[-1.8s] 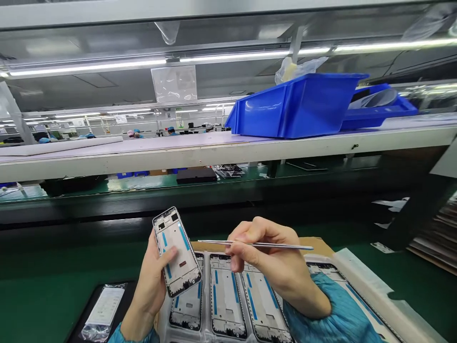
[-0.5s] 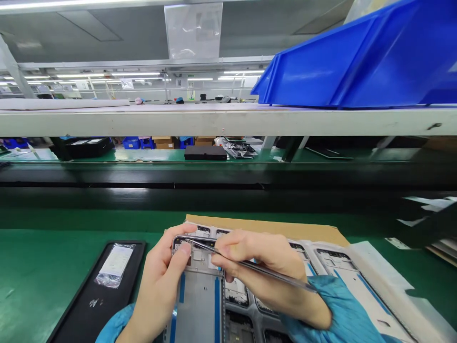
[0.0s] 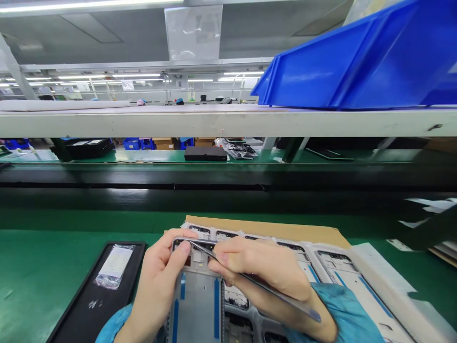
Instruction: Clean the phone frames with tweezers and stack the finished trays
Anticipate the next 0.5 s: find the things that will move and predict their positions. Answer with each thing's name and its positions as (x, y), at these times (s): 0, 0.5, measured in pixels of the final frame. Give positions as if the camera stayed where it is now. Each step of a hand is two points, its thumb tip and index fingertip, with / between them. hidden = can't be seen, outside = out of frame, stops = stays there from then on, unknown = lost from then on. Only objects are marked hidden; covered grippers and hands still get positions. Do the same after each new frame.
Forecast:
metal tweezers: (250, 278) (257, 291)

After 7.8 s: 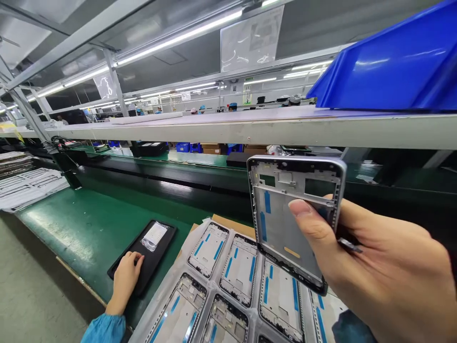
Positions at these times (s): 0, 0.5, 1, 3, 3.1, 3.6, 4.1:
silver phone frame with blue strips: (293, 219) (285, 225) (224, 225) (180, 261) (180, 261) (205, 297) (200, 257)
metal tweezers: (344, 243) (318, 238) (241, 215) (241, 251) (249, 247) (350, 279) (300, 284)
left hand: (142, 258)/(139, 262) (148, 229)/(145, 239) (153, 211)/(154, 214) (183, 225)/(184, 215) (183, 221)/(188, 213) (210, 268)/(205, 264) (205, 216)/(206, 212)
right hand: (292, 205)/(308, 244) (287, 202)/(284, 230) (223, 210)/(228, 190) (221, 239)/(224, 247) (221, 239)/(224, 247) (299, 257)/(307, 256) (254, 264)/(266, 273)

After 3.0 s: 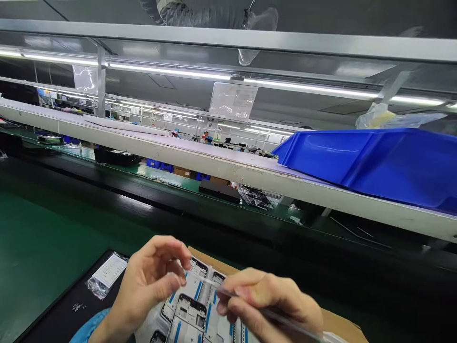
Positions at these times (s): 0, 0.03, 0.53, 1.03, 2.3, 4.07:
silver phone frame with blue strips: (186, 326) (186, 326) outside (204, 314) (187, 309) (179, 289)
metal tweezers: (264, 311) (273, 306) outside outside (246, 312) hidden
left hand: (180, 265)/(180, 250) (178, 259)/(181, 247) (185, 315)/(179, 309) (202, 253)/(196, 245) (204, 260)/(210, 265) (188, 237)/(189, 238)
right hand: (235, 291)/(245, 305) (235, 291)/(245, 305) (324, 320)/(347, 325) (274, 325)/outside (229, 305)/(223, 305) unknown

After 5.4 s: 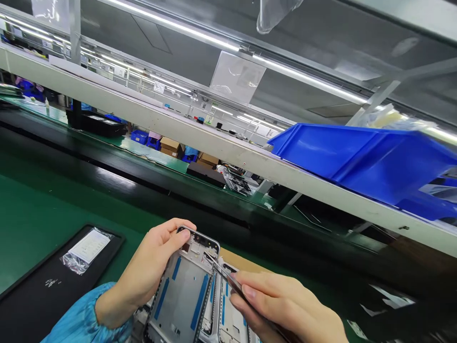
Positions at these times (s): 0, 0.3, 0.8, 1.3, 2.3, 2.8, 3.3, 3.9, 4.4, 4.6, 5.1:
silver phone frame with blue strips: (184, 289) (186, 296) (186, 295) (186, 293) (185, 297) (188, 288) (184, 263) (152, 225) (154, 228) (154, 230) (156, 244)
metal tweezers: hidden (243, 300) (241, 302) (250, 299) (232, 295) (247, 300) (252, 308) (161, 321) (161, 324) (158, 322) (198, 295)
left hand: (194, 230)/(195, 230) (198, 234)/(197, 238) (200, 237)/(197, 242) (197, 235)/(195, 240) (198, 234)/(198, 236) (195, 233)/(198, 232) (188, 221)/(191, 218) (146, 191)/(148, 186) (150, 192)/(153, 187) (150, 193)/(152, 189) (158, 207)/(165, 213)

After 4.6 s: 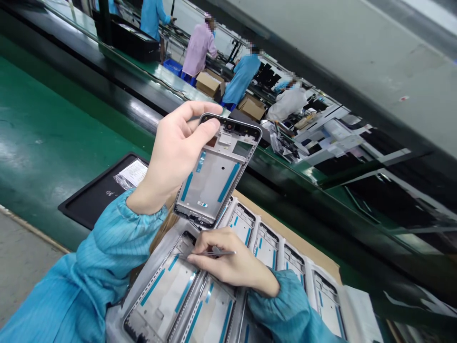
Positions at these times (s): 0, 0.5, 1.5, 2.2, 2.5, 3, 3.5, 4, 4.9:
silver phone frame with blue strips: (216, 172) (221, 190) (265, 226) (274, 231) (267, 229) (274, 230) (260, 260) (252, 258) (259, 257)
metal tweezers: (207, 253) (271, 257) (370, 242) (429, 290) (425, 283) (430, 273) (396, 284) (395, 292) (396, 315)
left hand: (216, 122)/(224, 114) (225, 145)/(240, 153) (267, 208)/(303, 217) (277, 213)/(311, 223) (271, 208)/(302, 216) (279, 203)/(310, 213) (294, 211)/(277, 176) (291, 204)/(279, 198) (302, 200)/(276, 200)
right hand: (189, 259)/(199, 265) (251, 260)/(261, 264) (373, 235)/(349, 247) (346, 258)/(415, 285) (351, 255)/(403, 275) (384, 254)/(386, 266) (331, 252)/(360, 266) (327, 253)/(347, 265) (379, 300)/(351, 284)

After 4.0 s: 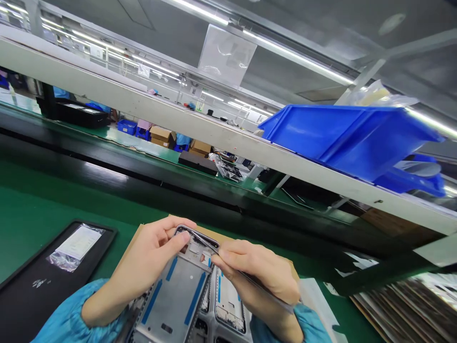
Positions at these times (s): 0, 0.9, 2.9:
metal tweezers: (241, 272) (232, 287) hidden
left hand: (192, 231)/(196, 227) (192, 227)/(190, 230) (186, 228)/(181, 229)
right hand: (216, 260)/(215, 264) (223, 281)/(215, 277) unknown

